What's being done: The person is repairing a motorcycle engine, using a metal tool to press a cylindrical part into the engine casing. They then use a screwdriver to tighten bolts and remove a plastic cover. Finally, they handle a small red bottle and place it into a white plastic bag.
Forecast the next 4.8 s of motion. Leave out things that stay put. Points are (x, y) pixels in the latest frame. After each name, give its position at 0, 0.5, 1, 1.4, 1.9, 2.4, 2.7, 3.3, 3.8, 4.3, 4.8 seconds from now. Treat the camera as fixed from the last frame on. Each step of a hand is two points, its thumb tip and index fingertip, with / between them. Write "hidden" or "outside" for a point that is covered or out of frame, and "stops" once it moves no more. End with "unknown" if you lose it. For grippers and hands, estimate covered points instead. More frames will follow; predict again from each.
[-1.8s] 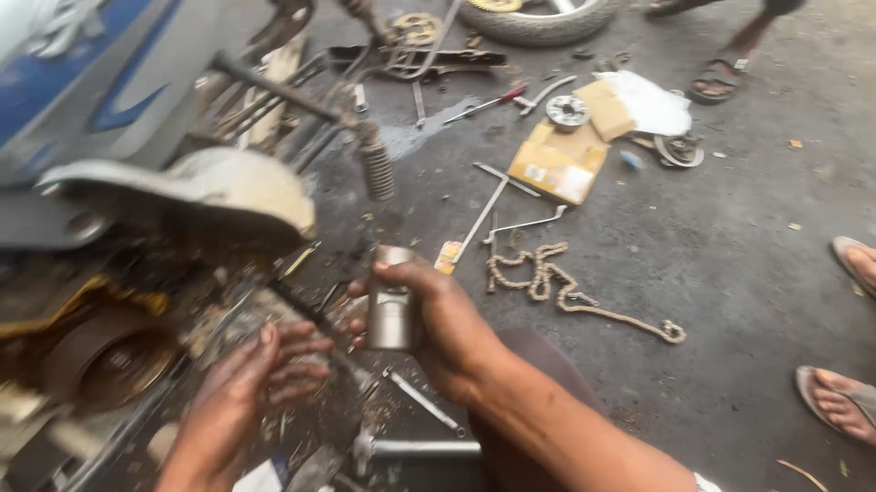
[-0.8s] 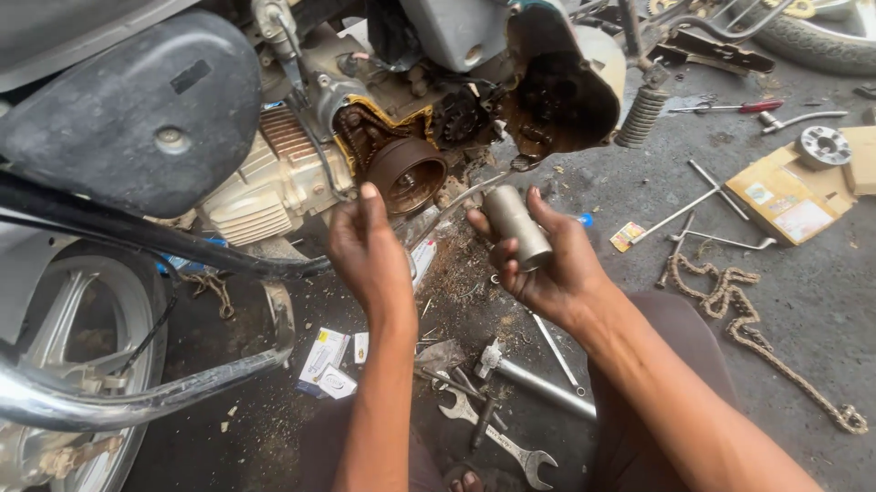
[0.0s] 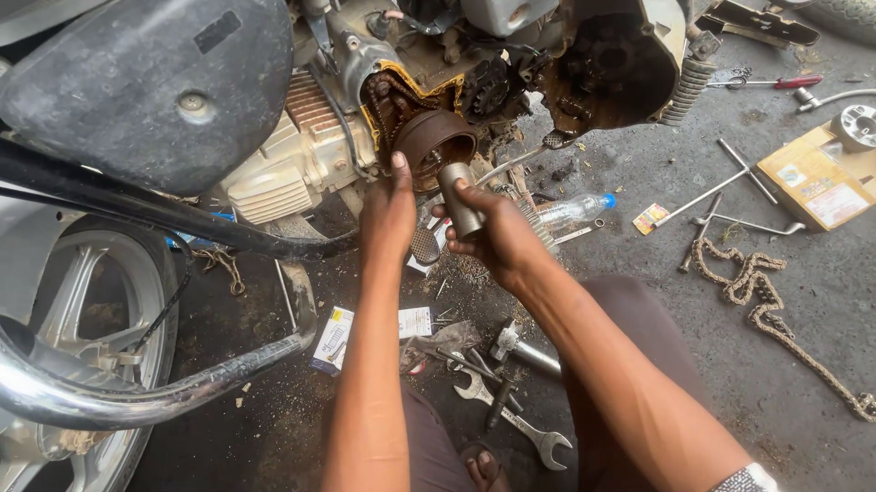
steel cylindrical puller socket: (461, 200) (445, 170) (449, 165) (445, 167) (452, 166) (448, 164) (450, 160) (454, 151) (462, 176) (468, 180) (441, 156)
left hand: (393, 154)/(400, 171) (395, 153)/(400, 175) (394, 152)/(404, 176) (398, 153)/(400, 168) (403, 151)/(391, 171) (405, 146)/(401, 173) (409, 148)/(393, 172) (441, 120)/(429, 158) (459, 100)/(454, 147) (456, 101)/(451, 144) (455, 94)/(458, 141)
right hand: (467, 185)/(450, 187) (429, 174)/(446, 142) (431, 166)/(446, 145) (425, 167)/(450, 150) (434, 160)/(451, 144) (438, 173)/(456, 162) (434, 171)/(463, 171) (451, 177)/(471, 166) (451, 147)/(437, 160) (447, 149)/(439, 165) (433, 171)/(430, 174)

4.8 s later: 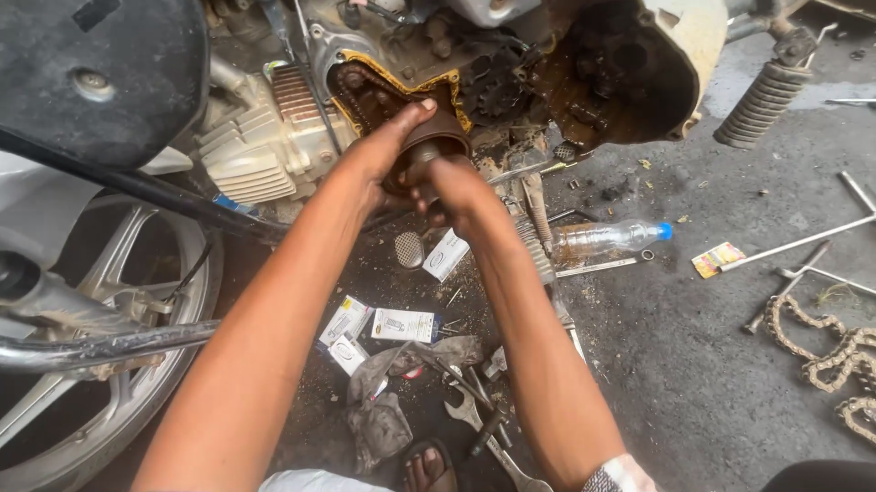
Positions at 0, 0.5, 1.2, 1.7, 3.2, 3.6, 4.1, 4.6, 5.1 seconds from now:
steel cylindrical puller socket: (426, 164) (438, 173) (432, 170) (442, 175) (438, 172) (438, 173) (438, 167) (441, 165) (434, 172)
right hand: (414, 179)/(412, 182) (429, 167)/(417, 174) (418, 194)/(435, 193) (429, 187)/(456, 150) (423, 182)/(446, 161) (444, 163)/(432, 165) (425, 163)/(425, 179) (438, 157)/(431, 185) (441, 158)/(434, 179)

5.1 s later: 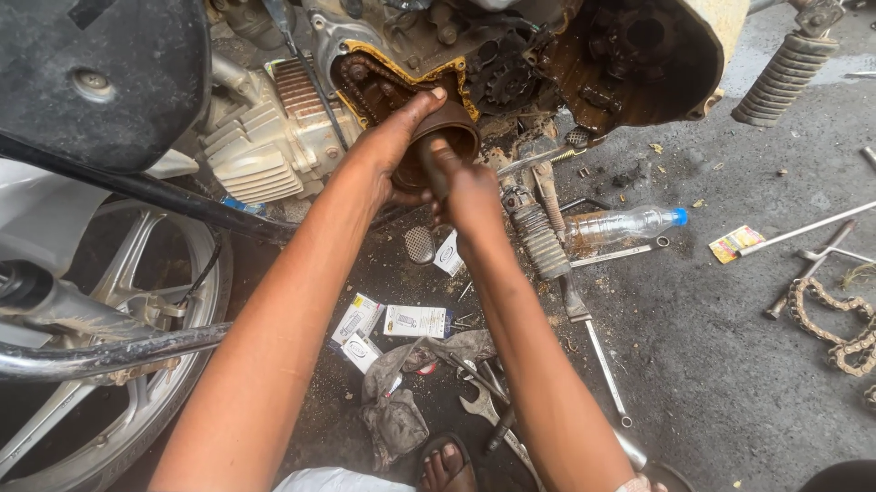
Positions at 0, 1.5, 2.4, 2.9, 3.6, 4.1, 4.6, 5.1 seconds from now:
steel cylindrical puller socket: (435, 163) (433, 153) (424, 150) (426, 165) (422, 171) (423, 165) (405, 158) (419, 155)
left hand: (437, 89)/(437, 128) (434, 88)/(431, 130) (357, 111)/(411, 113) (353, 115)/(416, 117) (355, 112)/(413, 125) (361, 109)/(419, 122) (354, 108)/(407, 108) (367, 108)/(413, 115)
right hand: (443, 147)/(436, 170) (408, 165)/(427, 178) (414, 166)/(445, 161) (404, 169)/(401, 175) (400, 149)/(403, 162) (409, 138)/(413, 154) (401, 179)/(418, 126) (404, 170)/(427, 144)

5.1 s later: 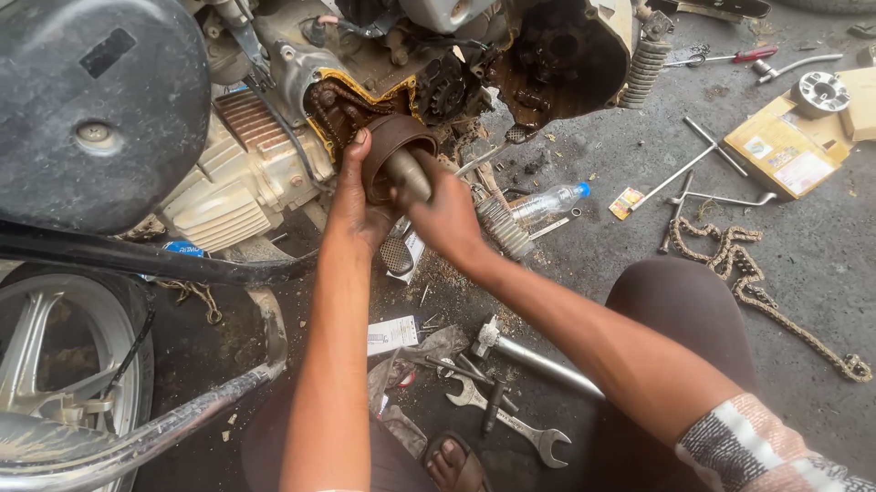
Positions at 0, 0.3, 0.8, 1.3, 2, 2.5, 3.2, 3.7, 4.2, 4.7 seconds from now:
right hand: (400, 190)/(411, 165) (406, 204)/(421, 151) (400, 191)/(419, 151) (400, 186)/(416, 164) (397, 181)/(408, 174) (393, 178)/(409, 178) (397, 195)/(416, 183) (396, 175)/(390, 188) (399, 193)/(412, 188) (391, 183)/(395, 183)

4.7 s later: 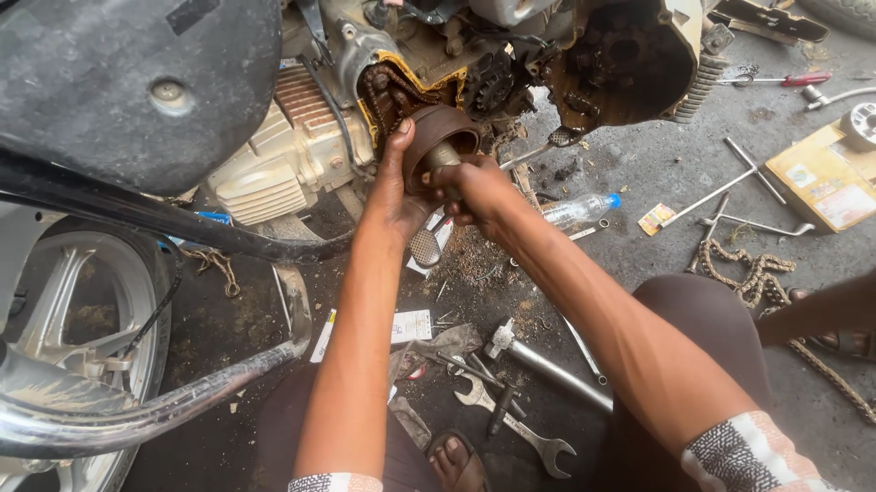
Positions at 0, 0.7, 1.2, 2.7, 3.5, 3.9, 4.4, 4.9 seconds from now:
right hand: (430, 174)/(433, 174) (433, 180)/(445, 156) (426, 174)/(426, 179) (437, 184)/(451, 152) (435, 176)/(447, 151) (436, 161)/(436, 167) (435, 161)/(434, 172) (436, 182)/(447, 161)

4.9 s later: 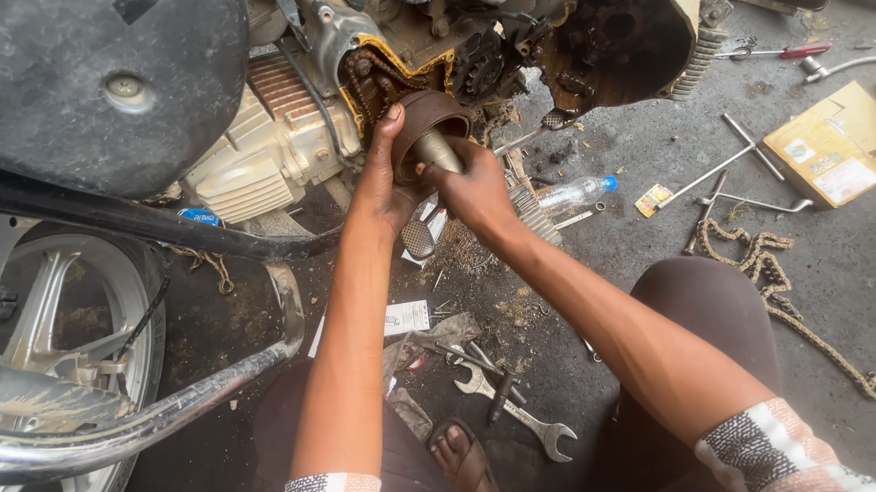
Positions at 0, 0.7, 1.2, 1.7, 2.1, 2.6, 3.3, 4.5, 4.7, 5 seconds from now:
left hand: (393, 115)/(422, 119) (394, 113)/(419, 118) (391, 113)/(423, 124) (390, 113)/(425, 123) (392, 112)/(423, 124) (392, 112)/(418, 117) (388, 109)/(422, 115) (391, 109)/(414, 121) (391, 109)/(413, 143) (392, 105)/(417, 135)
right hand: (425, 172)/(436, 149) (424, 166)/(447, 130) (435, 149)/(427, 154) (426, 151)/(423, 149) (423, 161)/(422, 163) (424, 178)/(445, 140) (419, 153)/(424, 164) (419, 146)/(418, 153) (433, 129)/(418, 155) (411, 149)/(428, 147)

